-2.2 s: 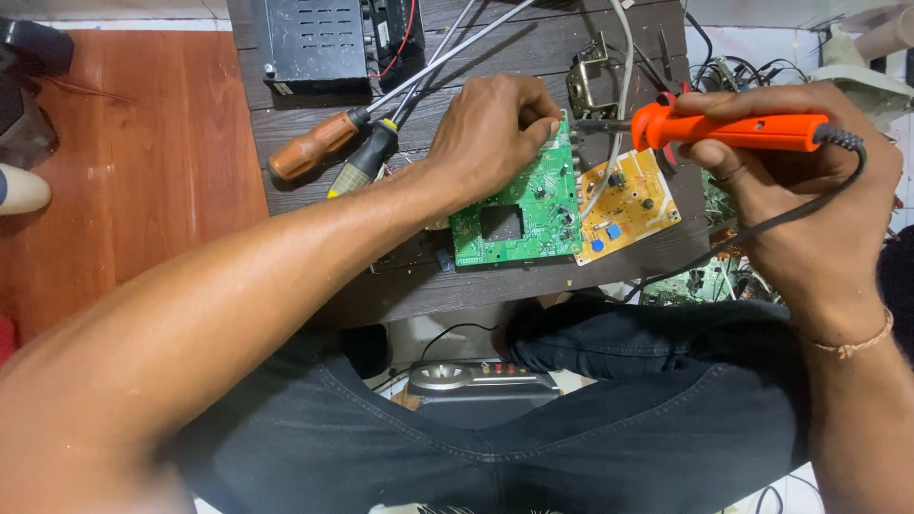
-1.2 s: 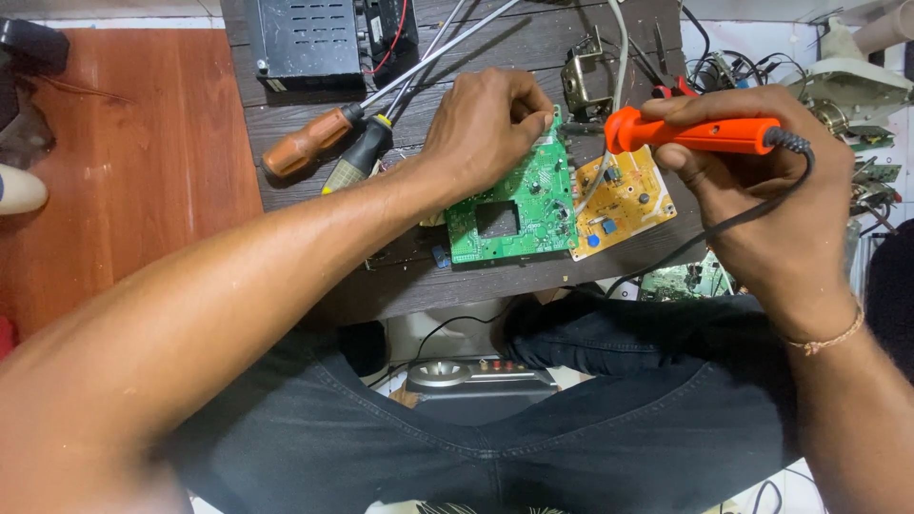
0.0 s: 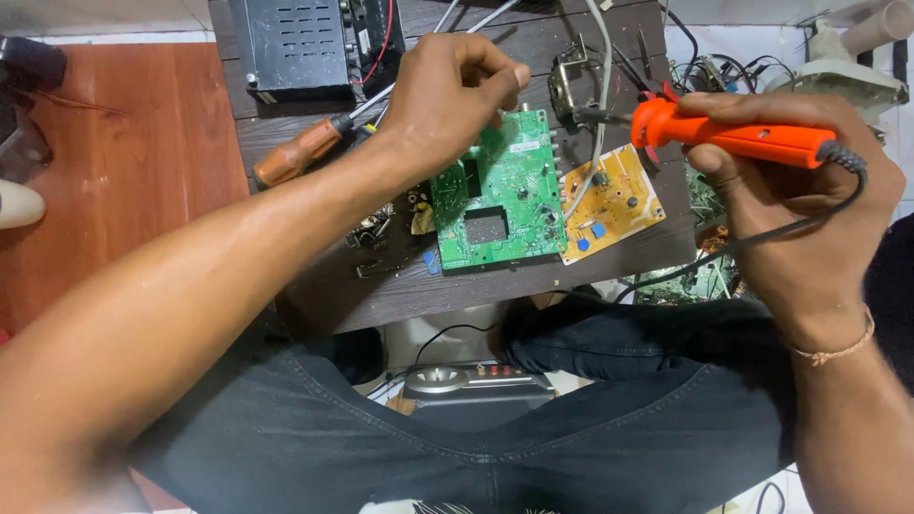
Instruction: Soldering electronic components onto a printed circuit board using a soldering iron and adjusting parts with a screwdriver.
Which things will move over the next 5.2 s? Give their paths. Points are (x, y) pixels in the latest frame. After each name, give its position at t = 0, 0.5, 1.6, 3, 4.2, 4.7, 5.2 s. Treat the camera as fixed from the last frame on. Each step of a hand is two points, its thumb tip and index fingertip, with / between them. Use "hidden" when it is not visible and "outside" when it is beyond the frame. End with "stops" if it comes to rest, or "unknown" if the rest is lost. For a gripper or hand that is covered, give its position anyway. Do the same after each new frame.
orange soldering iron: (717, 134) (654, 124) (631, 122) stops
left hand: (528, 70)/(518, 92) (512, 118)/(518, 119) (518, 116)/(530, 107) (521, 112)/(531, 104) stops
right hand: (696, 141)/(727, 110) (636, 135)/(654, 107) (615, 128)/(630, 102) (615, 126)/(633, 100) stops

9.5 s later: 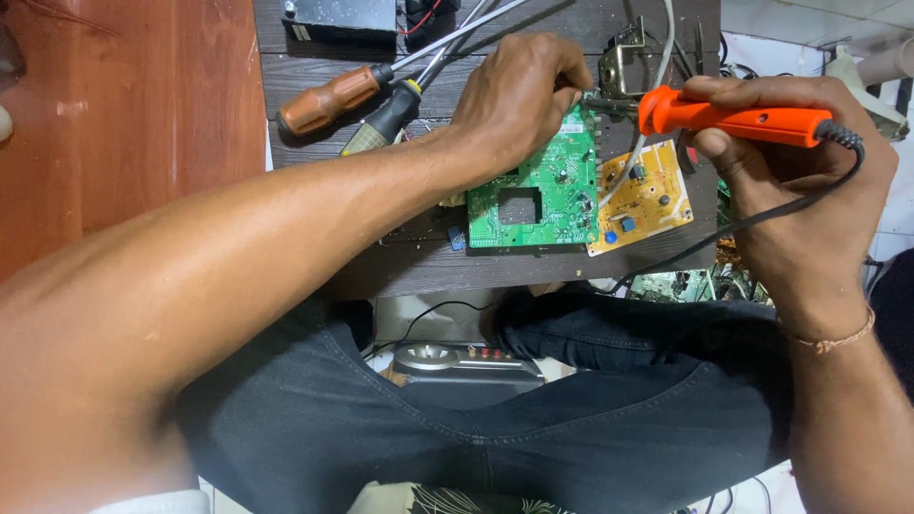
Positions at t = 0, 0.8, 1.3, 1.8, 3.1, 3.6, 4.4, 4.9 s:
orange soldering iron: (720, 117) (732, 115) (724, 115) (745, 113) (777, 114) (797, 117) (846, 117) (852, 112)
left hand: (575, 90)/(588, 91) (578, 93)/(590, 88) (575, 95)/(591, 86) (577, 93)/(590, 86) (572, 95)/(584, 91) (584, 85)/(587, 86) (573, 65)/(596, 39) (494, 37)/(510, 8)
right hand: (698, 124)/(728, 98) (712, 123)/(738, 92) (700, 128)/(735, 94) (728, 119)/(762, 89) (760, 121)/(786, 93) (775, 132)/(817, 89) (829, 121)/(863, 90) (879, 152)/(870, 84)

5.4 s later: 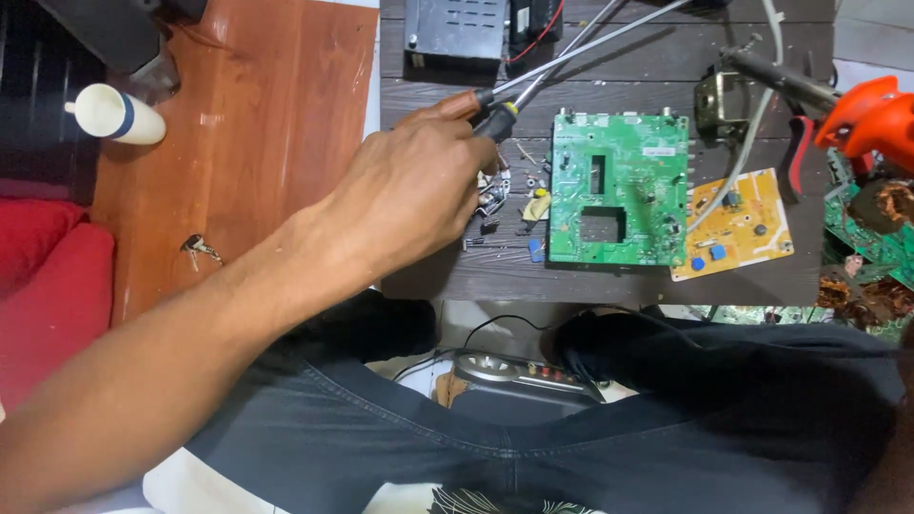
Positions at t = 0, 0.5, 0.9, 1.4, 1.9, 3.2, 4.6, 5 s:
orange soldering iron: (871, 120) (822, 121) (814, 129) (909, 152) outside (900, 178) (870, 176) (849, 177)
left hand: (466, 174)/(461, 187) (436, 205)/(438, 209) (439, 210)/(456, 210) (436, 195)/(452, 194) (575, 155)/(584, 160) (662, 133)/(673, 128) (665, 117)/(674, 119) (655, 112)/(666, 117)
right hand: (819, 152)/(817, 147) (790, 163)/(790, 160) (864, 184)/(847, 107) (895, 168)/outside (901, 153)/outside (873, 184)/(910, 145) (845, 189)/(877, 158) (826, 190)/(856, 163)

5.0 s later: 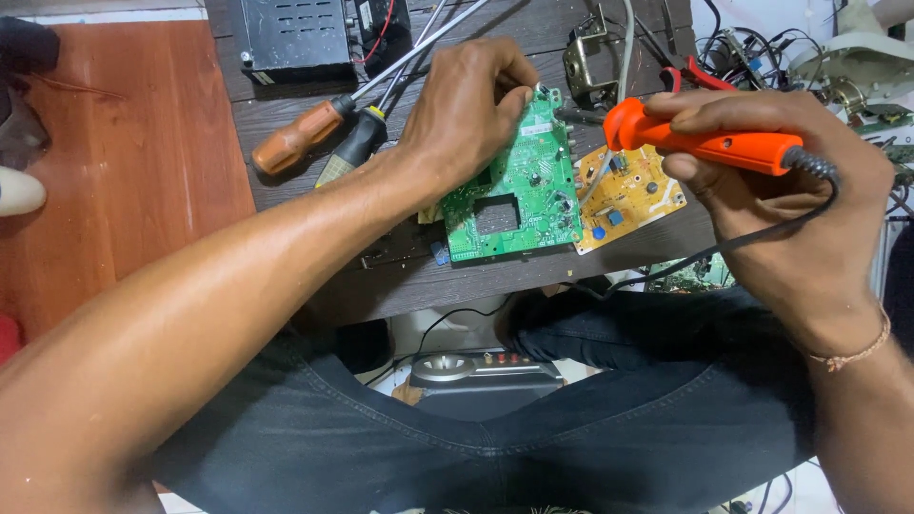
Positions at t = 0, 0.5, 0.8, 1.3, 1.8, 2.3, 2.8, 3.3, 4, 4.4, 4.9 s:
orange soldering iron: (688, 140) (681, 139) (679, 136) (709, 127) (760, 114) (746, 127) (662, 129) (641, 126) (632, 130) (637, 129) (640, 129)
left hand: (522, 93)/(534, 97) (527, 93)/(536, 94) (526, 92)/(535, 96) (509, 83)/(523, 89) (520, 96)/(539, 87) (520, 101)/(542, 75) (515, 97)/(533, 80) (506, 96)/(524, 78) stops
right hand: (672, 156)/(691, 125) (664, 155)/(682, 124) (660, 156)/(681, 117) (687, 135)/(713, 102) (742, 127)/(776, 84) (720, 134)/(757, 102) (646, 144)/(661, 120) (623, 137)/(631, 116) (615, 137)/(623, 128) (617, 139)/(624, 120) (622, 136)/(628, 123)

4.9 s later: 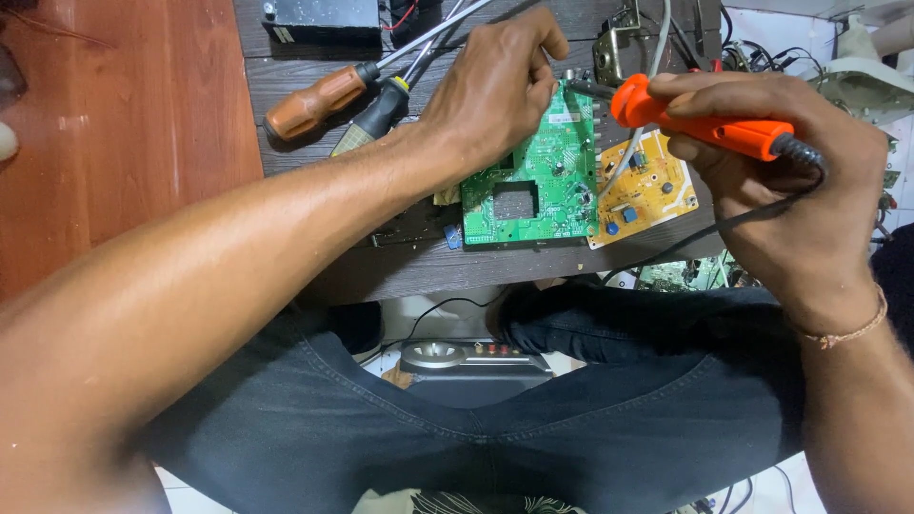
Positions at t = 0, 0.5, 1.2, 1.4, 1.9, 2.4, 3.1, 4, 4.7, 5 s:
left hand: (539, 81)/(559, 64) (542, 83)/(562, 62) (546, 83)/(563, 60) (546, 84)/(563, 60) (545, 81)/(563, 59) (548, 84)/(565, 59) (546, 84)/(563, 62) (552, 85)/(567, 59) (553, 82)/(567, 54) (558, 80)/(572, 51)
right hand: (670, 126)/(679, 113) (652, 140)/(662, 122) (663, 131)/(673, 121) (659, 133)/(671, 121) (667, 130)/(685, 117) (663, 132)/(673, 122) (673, 128)/(692, 114) (664, 133)/(681, 116) (669, 129)/(682, 113) (673, 126)/(693, 111)

